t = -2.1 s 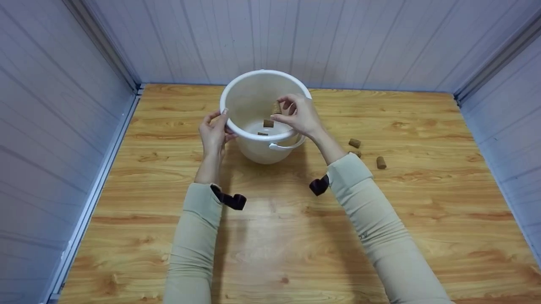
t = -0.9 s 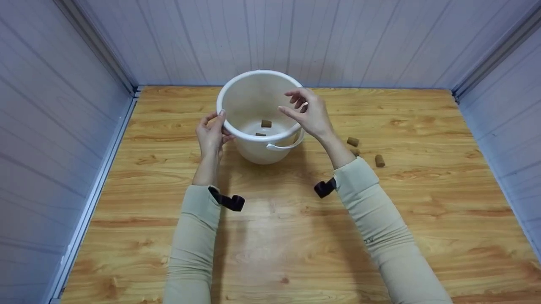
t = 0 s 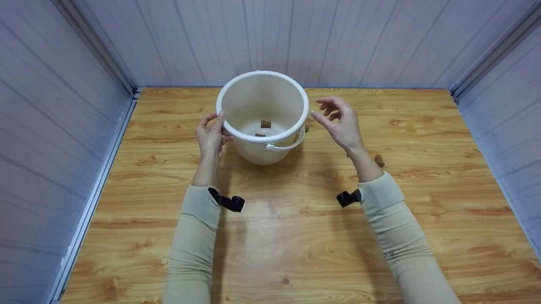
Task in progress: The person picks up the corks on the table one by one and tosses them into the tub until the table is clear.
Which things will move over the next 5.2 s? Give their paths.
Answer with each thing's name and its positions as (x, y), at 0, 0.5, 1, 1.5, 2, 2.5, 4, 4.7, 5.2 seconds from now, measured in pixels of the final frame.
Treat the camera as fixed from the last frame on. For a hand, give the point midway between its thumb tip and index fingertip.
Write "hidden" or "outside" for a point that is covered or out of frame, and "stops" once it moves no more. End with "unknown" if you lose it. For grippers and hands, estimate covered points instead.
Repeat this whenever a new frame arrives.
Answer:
right hand: (312, 106) (332, 109) (351, 112) (366, 116) (374, 127) (379, 136) (374, 157) stops

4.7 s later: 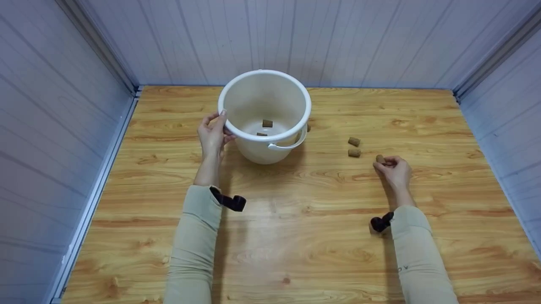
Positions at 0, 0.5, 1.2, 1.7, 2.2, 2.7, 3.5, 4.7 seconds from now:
brown cork: (380, 160) (381, 158) (381, 157) (376, 149) (367, 140) (355, 129) (320, 112) (280, 107)
right hand: (376, 159) (377, 159) (377, 156) (372, 149) (363, 140) (351, 130) (316, 113) (276, 107)

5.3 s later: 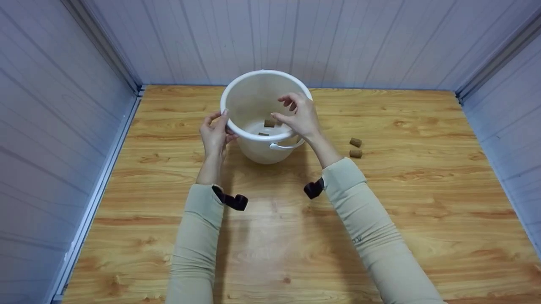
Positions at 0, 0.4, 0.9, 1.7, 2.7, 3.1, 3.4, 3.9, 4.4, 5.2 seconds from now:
right hand: (273, 106) (274, 106) (280, 104) (315, 104) (353, 125) (355, 136) (356, 141) (356, 149) stops

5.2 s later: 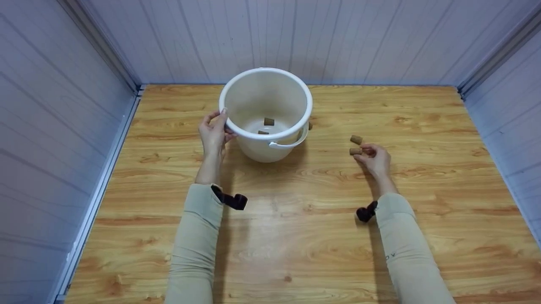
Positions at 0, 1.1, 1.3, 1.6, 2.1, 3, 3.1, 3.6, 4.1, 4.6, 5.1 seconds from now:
brown cork: (356, 151) (353, 151) (351, 148) (348, 143) (343, 135) (324, 117) (321, 115) (299, 109) (284, 108) (275, 104) (266, 114)
right hand: (355, 149) (352, 151) (351, 148) (348, 142) (343, 134) (324, 115) (321, 113) (299, 108) (283, 107) (275, 103) (274, 102)

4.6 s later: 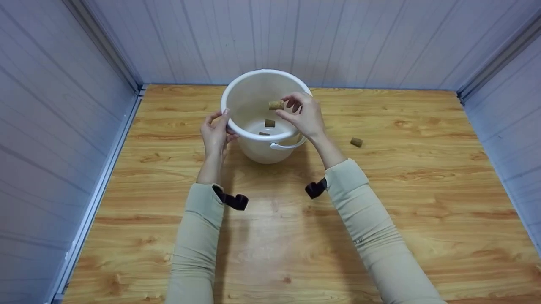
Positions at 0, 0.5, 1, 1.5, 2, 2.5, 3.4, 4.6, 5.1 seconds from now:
brown cork: (276, 106) (268, 115) (259, 125) stops
right hand: (277, 105) (276, 103) (282, 102) (303, 97) (322, 99) (338, 106) (351, 123) (355, 140) (356, 140)

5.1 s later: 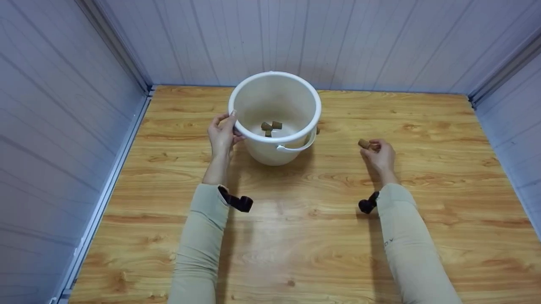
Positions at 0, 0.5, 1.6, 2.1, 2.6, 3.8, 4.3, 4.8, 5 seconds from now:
brown cork: (364, 144) (364, 143) (364, 144) (363, 141) (361, 136) (341, 118) (325, 110) (310, 104) (304, 103)
right hand: (363, 144) (364, 144) (366, 145) (364, 143) (362, 138) (343, 120) (329, 112) (313, 107) (306, 105)

